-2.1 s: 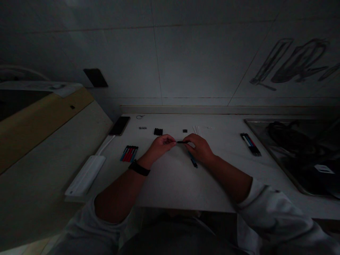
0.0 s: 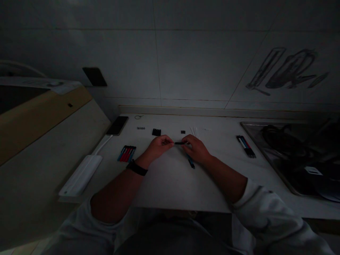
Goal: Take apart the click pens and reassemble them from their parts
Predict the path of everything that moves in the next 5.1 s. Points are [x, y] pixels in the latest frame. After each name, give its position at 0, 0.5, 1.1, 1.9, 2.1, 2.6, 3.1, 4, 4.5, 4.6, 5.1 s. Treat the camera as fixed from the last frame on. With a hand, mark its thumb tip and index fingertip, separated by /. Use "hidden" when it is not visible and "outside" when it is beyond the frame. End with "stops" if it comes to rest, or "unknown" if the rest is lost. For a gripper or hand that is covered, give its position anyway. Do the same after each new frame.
black pen grip section: [178, 144] [175, 147] [171, 140] [172, 140] [173, 142] [175, 143] [175, 142] [171, 137] stops
small pen spring: hidden hidden [186, 132] [183, 135] [182, 138] [180, 140] [180, 140] hidden hidden hidden hidden
right hand: [182, 146]/[182, 144] [179, 149]/[177, 146] [189, 135]/[186, 132] [186, 138]/[183, 136] [183, 139]/[183, 138] [181, 140]/[182, 138] [180, 140]/[182, 139] [202, 135]/[199, 133] [203, 140]/[200, 138] [203, 141]/[199, 138] [204, 147]/[204, 147]

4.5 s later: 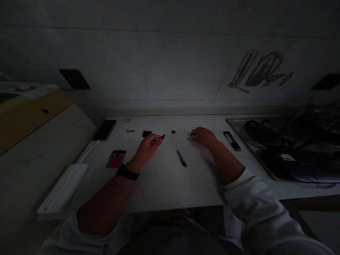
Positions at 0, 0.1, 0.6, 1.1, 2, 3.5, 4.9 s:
black pen grip section: [161, 137] [161, 138] [162, 138] [162, 140] [166, 144] [161, 138] [162, 140]
blue click pen barrel: [182, 159] [182, 159] [182, 159] [182, 159] [182, 159] [183, 153] [177, 139]
white ink refill: hidden [191, 135] [191, 139] [176, 139] [173, 143] [167, 136] [169, 139]
left hand: [161, 140]/[161, 139] [161, 140]/[162, 140] [161, 140]/[162, 140] [163, 143]/[162, 141] [166, 146]/[165, 144] [161, 141]/[160, 139] [162, 142]/[162, 140]
right hand: [193, 138]/[190, 136] [193, 139]/[190, 136] [195, 145]/[194, 144] [179, 139]/[177, 139] [172, 143]/[170, 143] [176, 152]/[180, 152] [176, 140]/[173, 139]

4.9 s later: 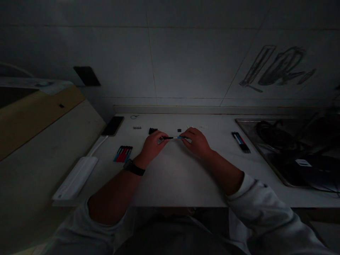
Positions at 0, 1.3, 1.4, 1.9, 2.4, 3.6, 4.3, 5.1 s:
black pen grip section: [168, 138] [170, 141] [170, 140] [171, 141] [171, 141] [172, 141] [171, 141] [176, 138]
blue click pen barrel: [184, 138] [179, 142] [179, 141] [180, 142] [180, 142] [180, 142] [180, 142] [185, 131]
right hand: [182, 139]/[179, 137] [178, 143]/[177, 141] [178, 142]/[177, 141] [178, 143]/[176, 141] [178, 142]/[176, 141] [178, 142]/[176, 140] [178, 142]/[176, 141] [189, 128]/[188, 125]

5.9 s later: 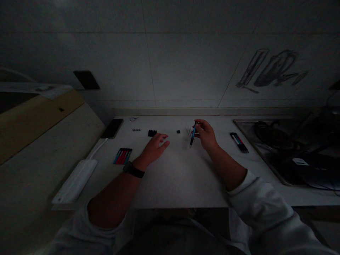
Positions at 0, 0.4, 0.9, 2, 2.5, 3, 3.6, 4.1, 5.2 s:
blue click pen barrel: [194, 132] [192, 132] [194, 132] [234, 141] [234, 139] stops
left hand: [168, 142]/[168, 138] [169, 143]/[168, 139] [169, 143]/[169, 139] [168, 142]/[168, 139] [168, 143]/[169, 140] [169, 143]/[169, 140] [169, 143]/[169, 140] [169, 143]/[169, 141] [145, 136]/[147, 133]
right hand: [195, 125]/[195, 122] [194, 125]/[194, 122] [195, 125]/[195, 122] [226, 135]/[229, 133] [232, 132]/[232, 131] [229, 135]/[229, 133] [230, 135]/[230, 133] [235, 123]/[235, 122] [182, 148]/[178, 148]

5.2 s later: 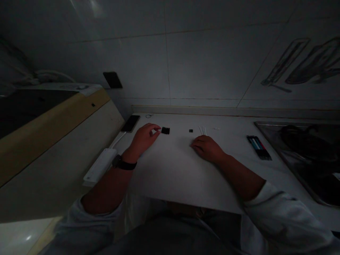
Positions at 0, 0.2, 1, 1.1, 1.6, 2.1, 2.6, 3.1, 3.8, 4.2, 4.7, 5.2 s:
blue click pen barrel: [146, 149] [146, 149] [146, 149] [147, 150] [169, 146] [188, 139] [181, 137] [183, 140] [182, 139] [182, 142] [183, 142] [190, 140]
small white clicker piece: hidden hidden hidden hidden hidden hidden hidden [223, 129] [216, 128] [190, 140] hidden hidden
left hand: [159, 132]/[160, 129] [145, 140]/[146, 137] [146, 150]/[142, 145] [146, 152]/[143, 150] [167, 147]/[168, 145] [188, 141]/[187, 138] [182, 135]/[181, 133] [183, 137]/[183, 135] [184, 139]/[183, 136] [186, 143]/[186, 138] [187, 145]/[187, 139] [187, 143]/[186, 134]
right hand: [194, 147]/[190, 147] [196, 146]/[190, 147] [196, 147]/[191, 147] [196, 147]/[191, 147] [193, 148]/[188, 145] [191, 148]/[189, 146] [194, 143]/[192, 142] [225, 131]/[224, 128] [216, 127]/[216, 127] [192, 140]/[191, 140] [190, 141]/[188, 142] [193, 139]/[191, 137]

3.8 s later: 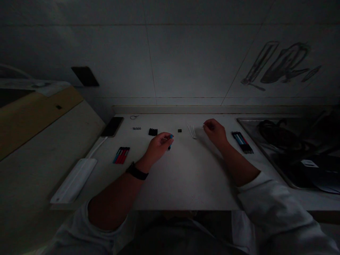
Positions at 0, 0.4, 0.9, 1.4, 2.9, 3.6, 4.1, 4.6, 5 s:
blue click pen barrel: [171, 141] [171, 144] [172, 145] [179, 141] [186, 153] [185, 159] stops
small white clicker piece: [203, 127] [179, 141] hidden hidden hidden hidden hidden hidden hidden
silver pen tip: hidden hidden hidden hidden hidden hidden [139, 129] [141, 126] [151, 128]
left hand: [173, 140]/[172, 137] [175, 144]/[175, 139] [176, 146]/[176, 140] [177, 145]/[175, 135] [165, 134]/[167, 130] [166, 134]/[167, 130] [136, 125]/[137, 123] [143, 125]/[143, 126] [153, 126]/[153, 127]
right hand: [204, 126]/[204, 126] [181, 141]/[180, 141] [179, 143]/[178, 143] [182, 140]/[180, 138] [184, 143]/[185, 144] [182, 151]/[182, 151] [181, 149]/[181, 151] [181, 147]/[181, 149] [176, 141]/[172, 139]

